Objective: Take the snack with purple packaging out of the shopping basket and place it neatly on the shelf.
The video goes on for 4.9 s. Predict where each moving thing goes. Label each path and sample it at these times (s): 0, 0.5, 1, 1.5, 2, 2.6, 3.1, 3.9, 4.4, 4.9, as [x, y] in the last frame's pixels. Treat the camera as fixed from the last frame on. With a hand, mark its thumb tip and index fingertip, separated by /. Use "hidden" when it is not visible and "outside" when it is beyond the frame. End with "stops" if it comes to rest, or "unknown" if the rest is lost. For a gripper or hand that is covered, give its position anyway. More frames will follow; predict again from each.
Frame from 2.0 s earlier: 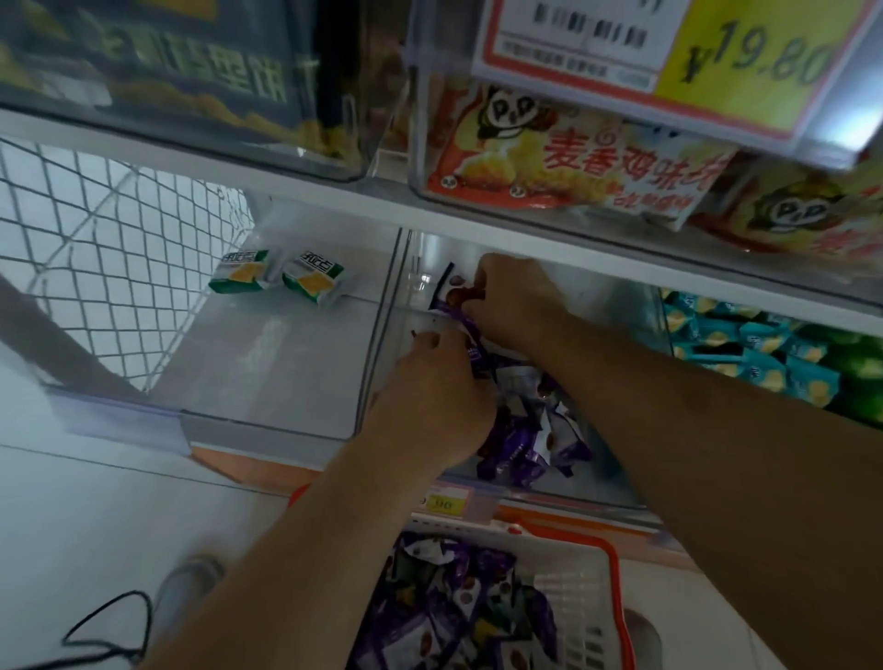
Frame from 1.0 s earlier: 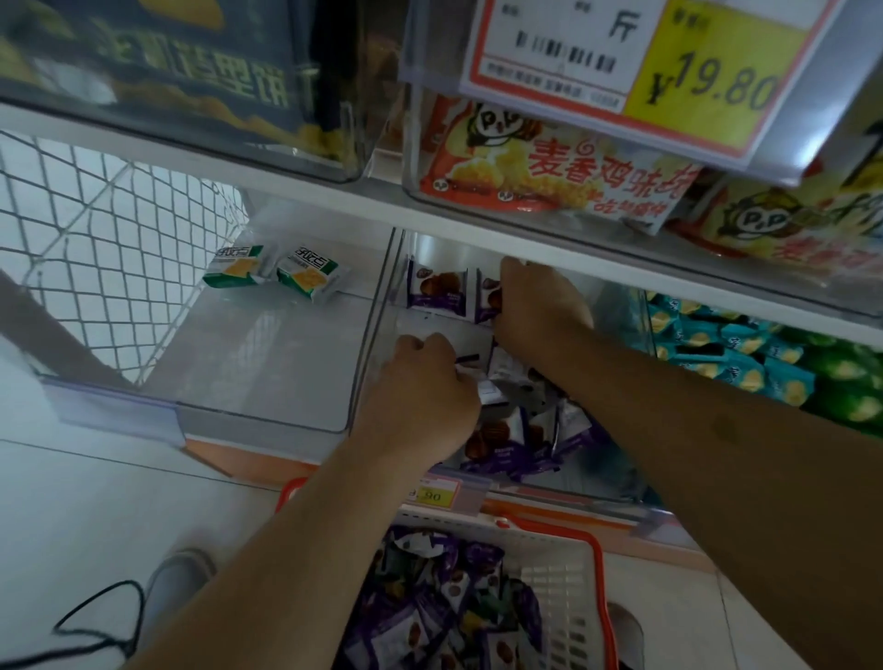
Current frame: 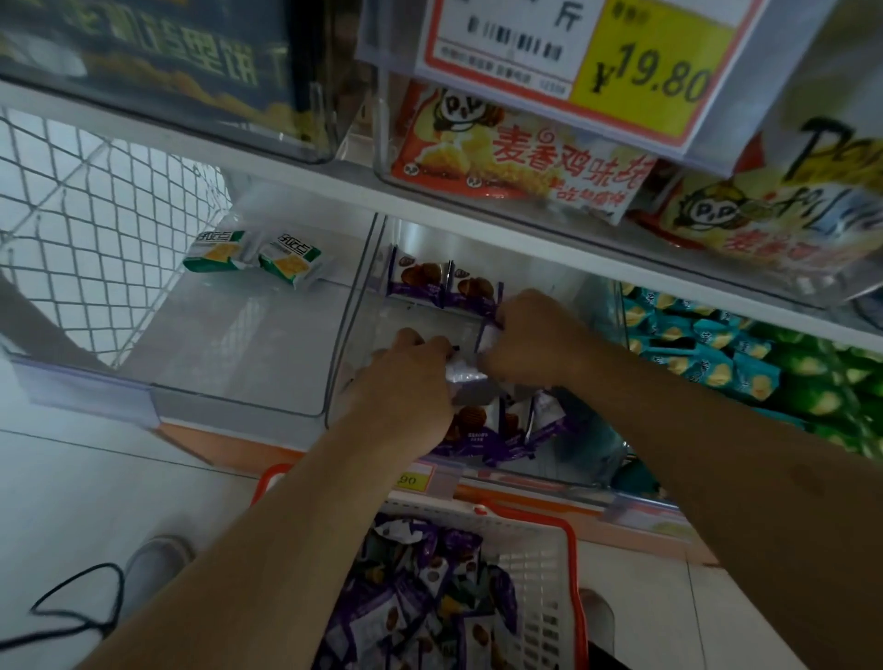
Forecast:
purple snack packet: [490, 341] [506, 289] [508, 295] [505, 295] [504, 295] [523, 297] stops
purple snack packet: hidden [514, 351] [514, 351] [514, 351] [514, 351] [506, 338] [450, 318] [411, 312] stops
purple snack packet: [465, 370] [461, 365] [463, 367] [464, 369] [464, 367] [453, 341] hidden hidden [455, 328] [476, 324]
left hand: [449, 379]/[449, 348] [444, 374]/[441, 352] [447, 377]/[442, 352] [448, 381]/[444, 356] [452, 380]/[447, 352] [433, 349]/[429, 373] [417, 315]/[421, 337] [430, 381]/[416, 350] [457, 332]/[470, 314] [468, 286]/[471, 311]
right hand: [485, 367]/[511, 365] [509, 325]/[502, 302] [502, 272]/[493, 279] unknown

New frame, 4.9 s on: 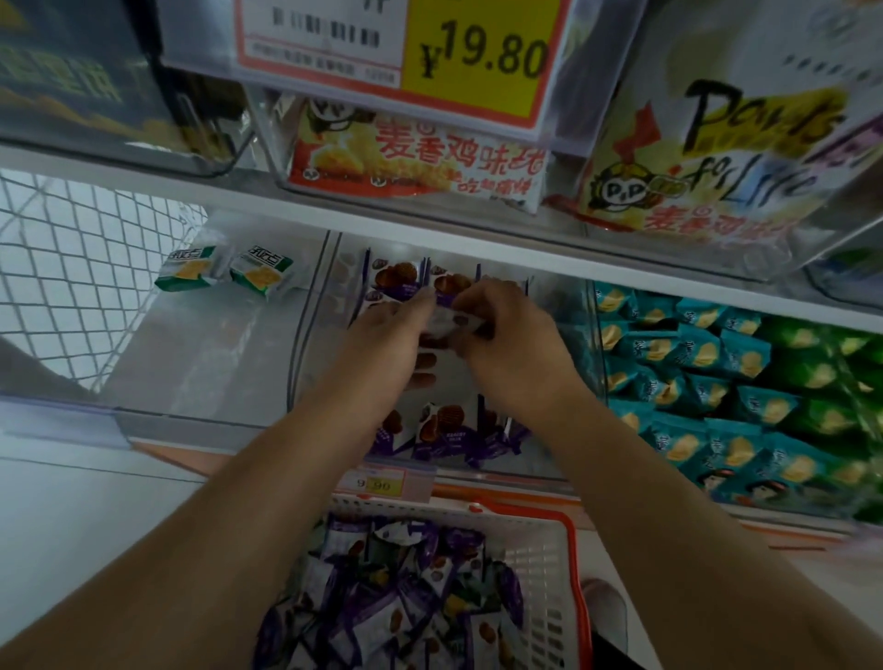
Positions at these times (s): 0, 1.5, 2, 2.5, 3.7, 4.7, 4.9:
purple snack packet: [479, 326] [505, 328] stops
purple snack packet: [444, 428] [442, 417] [462, 371] [462, 364] [439, 376] [462, 355] [439, 372]
purple snack packet: [389, 430] hidden hidden [393, 352] [377, 345] [362, 357] [362, 357]
right hand: [461, 330]/[453, 304] [445, 446]/[440, 400] [475, 383]/[468, 331] [478, 381]/[469, 330] [461, 393]/[455, 337] [455, 383]/[449, 334] [499, 405]/[489, 367]

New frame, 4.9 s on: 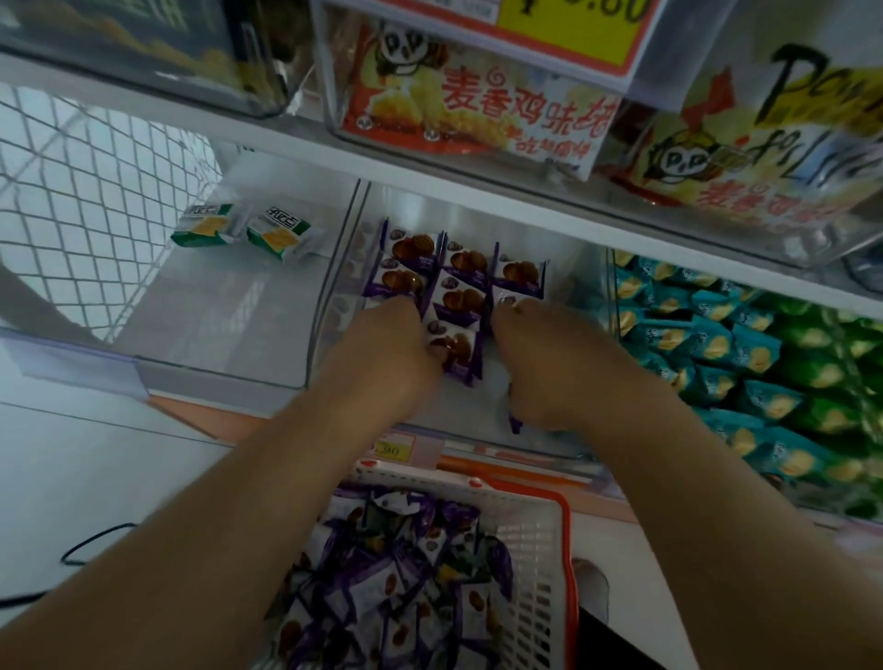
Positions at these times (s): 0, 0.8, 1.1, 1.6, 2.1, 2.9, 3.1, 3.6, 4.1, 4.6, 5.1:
purple snack packet: [516, 412] [478, 333] [483, 318] [482, 331] [476, 318] [487, 360] [492, 357] [504, 351] [514, 346] stops
bunch of purple snack packets: hidden hidden hidden hidden hidden hidden hidden hidden [398, 637] [380, 619] [389, 618]
left hand: [440, 348]/[419, 341] [441, 333]/[455, 337] [467, 315]/[468, 293] [467, 305]/[461, 329] [464, 327]/[473, 316] [438, 372]/[421, 401] [429, 366]/[410, 398] [419, 362]/[442, 361] [379, 635]/[366, 608] [400, 570]/[358, 542] [403, 579]/[373, 563]
right hand: [510, 381]/[503, 343] [471, 362]/[454, 283] [496, 300]/[472, 280] [456, 357]/[473, 302] [454, 356]/[452, 291] [501, 372]/[503, 365] [491, 388]/[502, 389] [495, 376]/[475, 375] [457, 650]/[462, 654] [378, 604]/[401, 610] [383, 627]/[401, 603]

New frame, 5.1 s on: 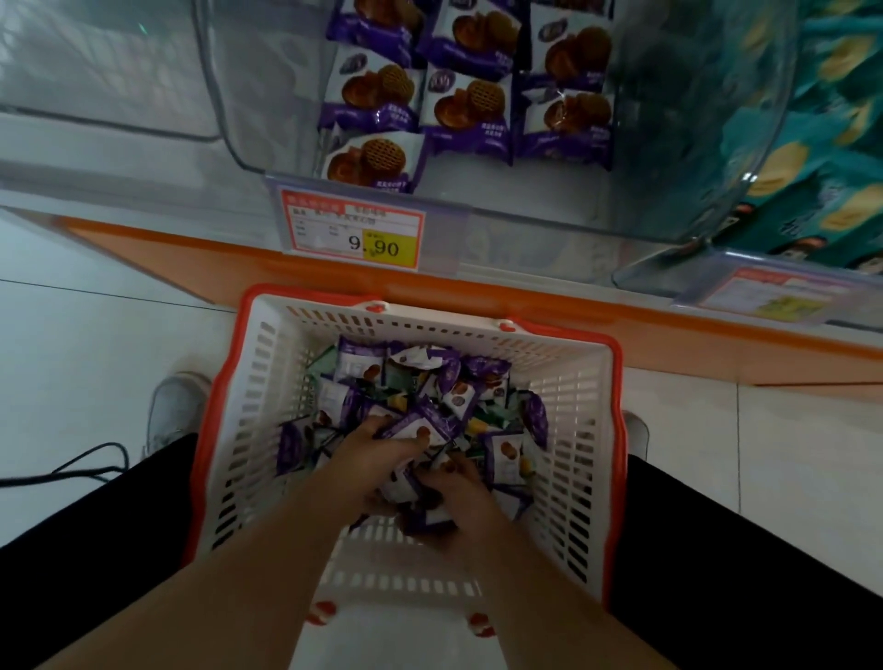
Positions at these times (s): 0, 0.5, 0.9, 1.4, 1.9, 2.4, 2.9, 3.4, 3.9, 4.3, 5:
bunch of purple snack packets: [418, 467] [434, 453] hidden outside [478, 23] outside outside outside outside stops
purple snack packet: hidden hidden hidden hidden hidden [537, 61] [487, 196] [466, 184] stops
purple snack packet: hidden hidden hidden hidden hidden hidden hidden outside [562, 101] hidden hidden
left hand: [429, 430]/[397, 418] [458, 444]/[421, 401] unknown
right hand: [412, 475]/[430, 454] [415, 485]/[444, 416] unknown

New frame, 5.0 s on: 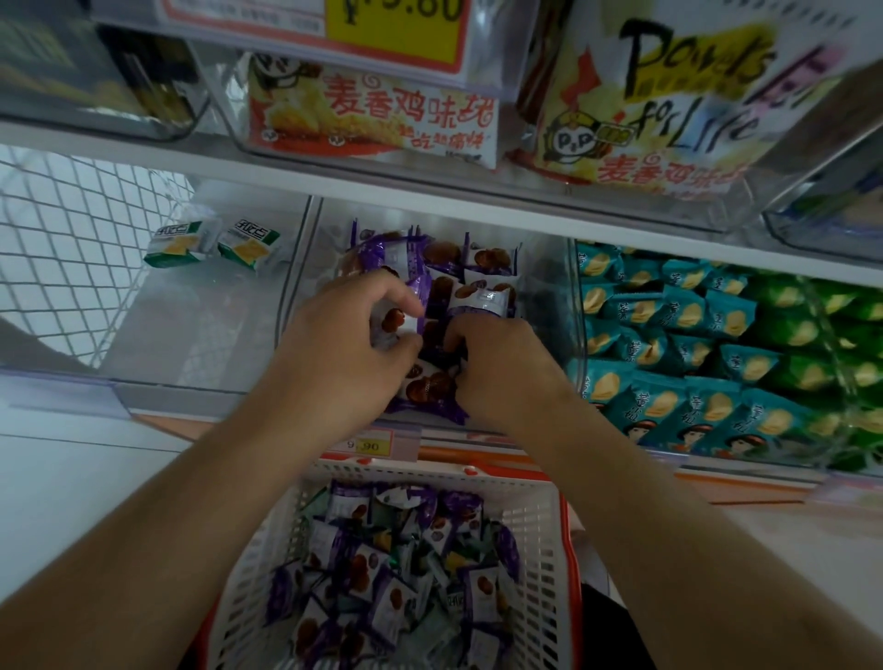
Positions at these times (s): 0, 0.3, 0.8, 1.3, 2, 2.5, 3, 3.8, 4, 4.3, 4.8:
purple snack packet: [397, 322] [401, 315] [414, 304] [416, 317] [435, 351] stops
purple snack packet: [480, 300] [480, 300] hidden hidden [471, 292] [460, 297] [459, 280] [476, 260] [474, 251] [473, 246] hidden
purple snack packet: hidden hidden hidden [397, 253] [389, 252] [371, 241] [395, 244] [412, 270] [414, 273] [409, 268] [410, 283]
left hand: [422, 330]/[426, 305] [427, 324]/[430, 300] [400, 323]/[396, 267] [417, 326]/[425, 312] [401, 332]/[397, 272] [393, 326]/[379, 269] [398, 263]/[387, 224] [431, 280]/[423, 236] [447, 275]/[428, 238] [435, 269]/[404, 226] [436, 295]/[432, 245]
right hand: [459, 374]/[447, 348] [462, 396]/[464, 405] [402, 346]/[419, 278] [460, 336]/[432, 267] [440, 370]/[437, 330] [470, 355]/[471, 302] [460, 301]/[463, 237] [498, 264]/[471, 269] [462, 268]/[452, 266] [482, 268]/[481, 260] [438, 283]/[459, 259]

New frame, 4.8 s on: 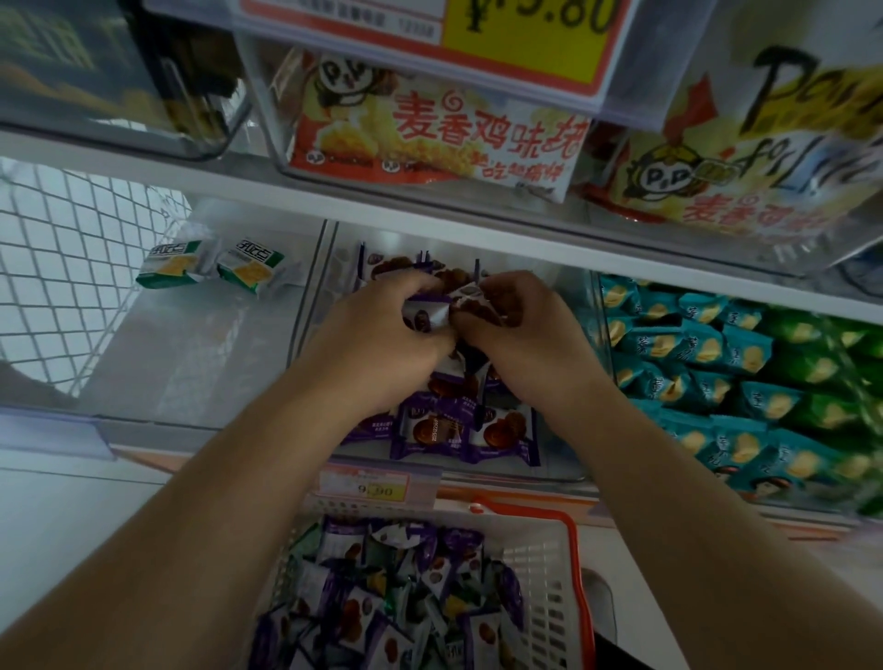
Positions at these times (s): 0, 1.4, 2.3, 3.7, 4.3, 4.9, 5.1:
purple snack packet: [428, 314] [419, 293] [433, 267] [378, 253] [388, 258] stops
purple snack packet: [470, 303] [477, 316] [479, 309] [450, 258] [442, 265] [459, 268] [459, 268]
left hand: [456, 327]/[451, 273] [399, 346]/[414, 262] [454, 293]/[462, 284] [411, 307]/[413, 260] [443, 333]/[416, 277] [406, 389]/[416, 358] [405, 381]/[410, 355]
right hand: [457, 313]/[477, 289] [485, 355]/[497, 311] [460, 328]/[464, 292] [456, 284]/[456, 290] [451, 307]/[450, 262] [448, 403]/[458, 373] [454, 399]/[465, 358]

